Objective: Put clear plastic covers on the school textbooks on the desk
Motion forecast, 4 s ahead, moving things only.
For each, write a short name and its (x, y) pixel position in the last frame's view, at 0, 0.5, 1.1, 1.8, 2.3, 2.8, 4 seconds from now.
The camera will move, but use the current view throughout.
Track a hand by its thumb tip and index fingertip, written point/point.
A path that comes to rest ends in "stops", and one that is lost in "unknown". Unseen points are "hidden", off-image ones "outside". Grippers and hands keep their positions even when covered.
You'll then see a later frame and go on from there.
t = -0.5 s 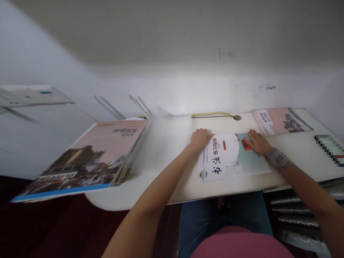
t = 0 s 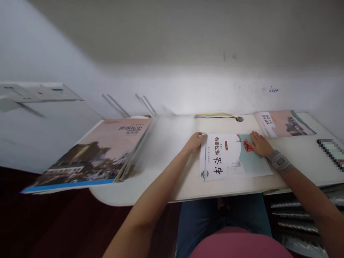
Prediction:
white and green calligraphy textbook: (235, 156) (234, 157) (275, 122) (278, 122) stops
left hand: (208, 136)/(206, 138) (204, 152)/(200, 150) (250, 122)/(250, 119) unknown

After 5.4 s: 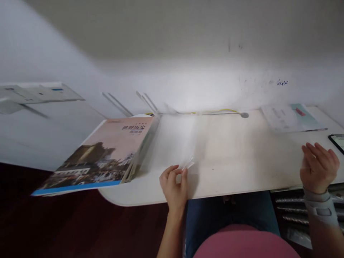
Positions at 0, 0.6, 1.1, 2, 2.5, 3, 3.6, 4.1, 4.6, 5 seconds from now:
pink world history textbook with castle picture: (102, 154) (102, 154) (105, 152) (89, 126) (230, 84) (247, 148) (242, 149) (234, 152) (231, 151) (220, 151)
clear plastic book cover: (250, 140) (233, 151) stops
left hand: (185, 170)/(184, 174) (169, 168)/(163, 162) (133, 156)/(128, 157) (3, 151)/(4, 145) (162, 134)/(169, 130) (206, 151)/(209, 154) (198, 157)/(197, 152) (185, 162)/(185, 156) (248, 175)/(249, 158) (259, 170)/(262, 165)
right hand: (302, 156)/(298, 148) (278, 169)/(280, 154) (244, 180)/(241, 166) (242, 184)/(238, 170) unknown

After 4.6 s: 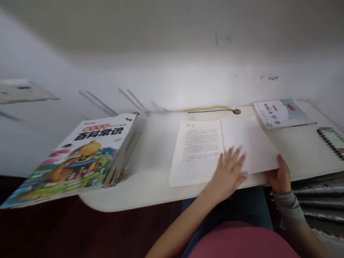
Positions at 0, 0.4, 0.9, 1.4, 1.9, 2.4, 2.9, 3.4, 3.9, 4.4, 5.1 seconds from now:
pink world history textbook with castle picture: (222, 149) (213, 148) (213, 149) (214, 150) (215, 151) (215, 150) (215, 150) (217, 150) (218, 148) (219, 148) (217, 144)
left hand: (239, 172)/(240, 155) (250, 167)/(253, 162) (246, 173)/(252, 167) (245, 172)/(252, 167) (245, 172)/(252, 167) (249, 169)/(254, 164) (251, 171)/(256, 166) (254, 174)/(259, 169) (257, 183)/(258, 167) (255, 188)/(259, 170) (250, 151)/(246, 141)

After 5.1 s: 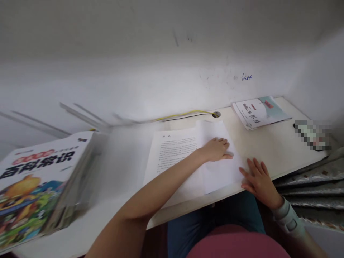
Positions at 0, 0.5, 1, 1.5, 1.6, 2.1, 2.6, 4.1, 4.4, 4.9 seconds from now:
left hand: (232, 156)/(229, 145) (228, 135)/(224, 123) (232, 160)/(232, 156) (232, 157)/(234, 147) (230, 156)/(232, 154) (233, 163)/(237, 150) (229, 133)/(227, 124) (237, 184)/(237, 165) (223, 182)/(223, 162) (182, 183)/(176, 168)
right hand: (242, 184)/(240, 169) (242, 184)/(239, 169) (242, 184)/(239, 169) (242, 184)/(239, 169) (242, 185)/(239, 169) (241, 187)/(240, 168) (241, 185)/(240, 168) (246, 169)/(244, 156) (245, 170)/(244, 156) (220, 186)/(223, 163)

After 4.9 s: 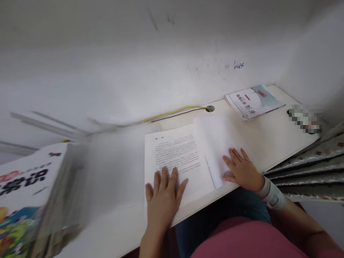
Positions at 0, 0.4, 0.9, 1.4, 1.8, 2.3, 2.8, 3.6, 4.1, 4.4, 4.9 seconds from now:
pink world history textbook with castle picture: (198, 158) (201, 156) (203, 160) (203, 160) (203, 160) (203, 160) (203, 160) (196, 160) (222, 150) (230, 148) (230, 147)
clear plastic book cover: (193, 158) (193, 158) (199, 161) (198, 163) (197, 161) (198, 160) (199, 159) (167, 166) (161, 165) (173, 165) (173, 165)
left hand: (184, 183)/(175, 169) (184, 183)/(174, 170) (150, 187)/(139, 179) (136, 193)/(141, 196) (134, 197)/(136, 199) (134, 197)/(136, 200) (133, 197)/(135, 200) (145, 158)/(145, 165) (119, 169)/(121, 174) (111, 199)/(111, 199) (219, 173)/(209, 158)
right hand: (223, 179)/(224, 157) (225, 176)/(231, 154) (228, 169)/(230, 153) (224, 172)/(223, 157) (222, 173)/(222, 157) (223, 173)/(225, 156) (225, 174)/(226, 157) (215, 160)/(203, 147) unknown

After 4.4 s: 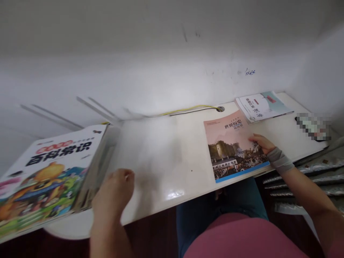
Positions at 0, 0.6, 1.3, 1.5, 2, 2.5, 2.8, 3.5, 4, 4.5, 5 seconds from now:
pink world history textbook with castle picture: (234, 145) (234, 145) (234, 144) (234, 144) (227, 142) (227, 141) (227, 141) (229, 141) (227, 144) (224, 146) (224, 145)
left hand: (133, 172)/(132, 172) (222, 166)/(214, 153) (223, 167)/(214, 152) (223, 167)/(214, 152) (247, 149)/(246, 157) (248, 153)/(245, 156) (248, 153)/(247, 156) (241, 148)/(237, 159) (194, 166)/(191, 160) (179, 172)/(172, 159) (179, 171)/(170, 160)

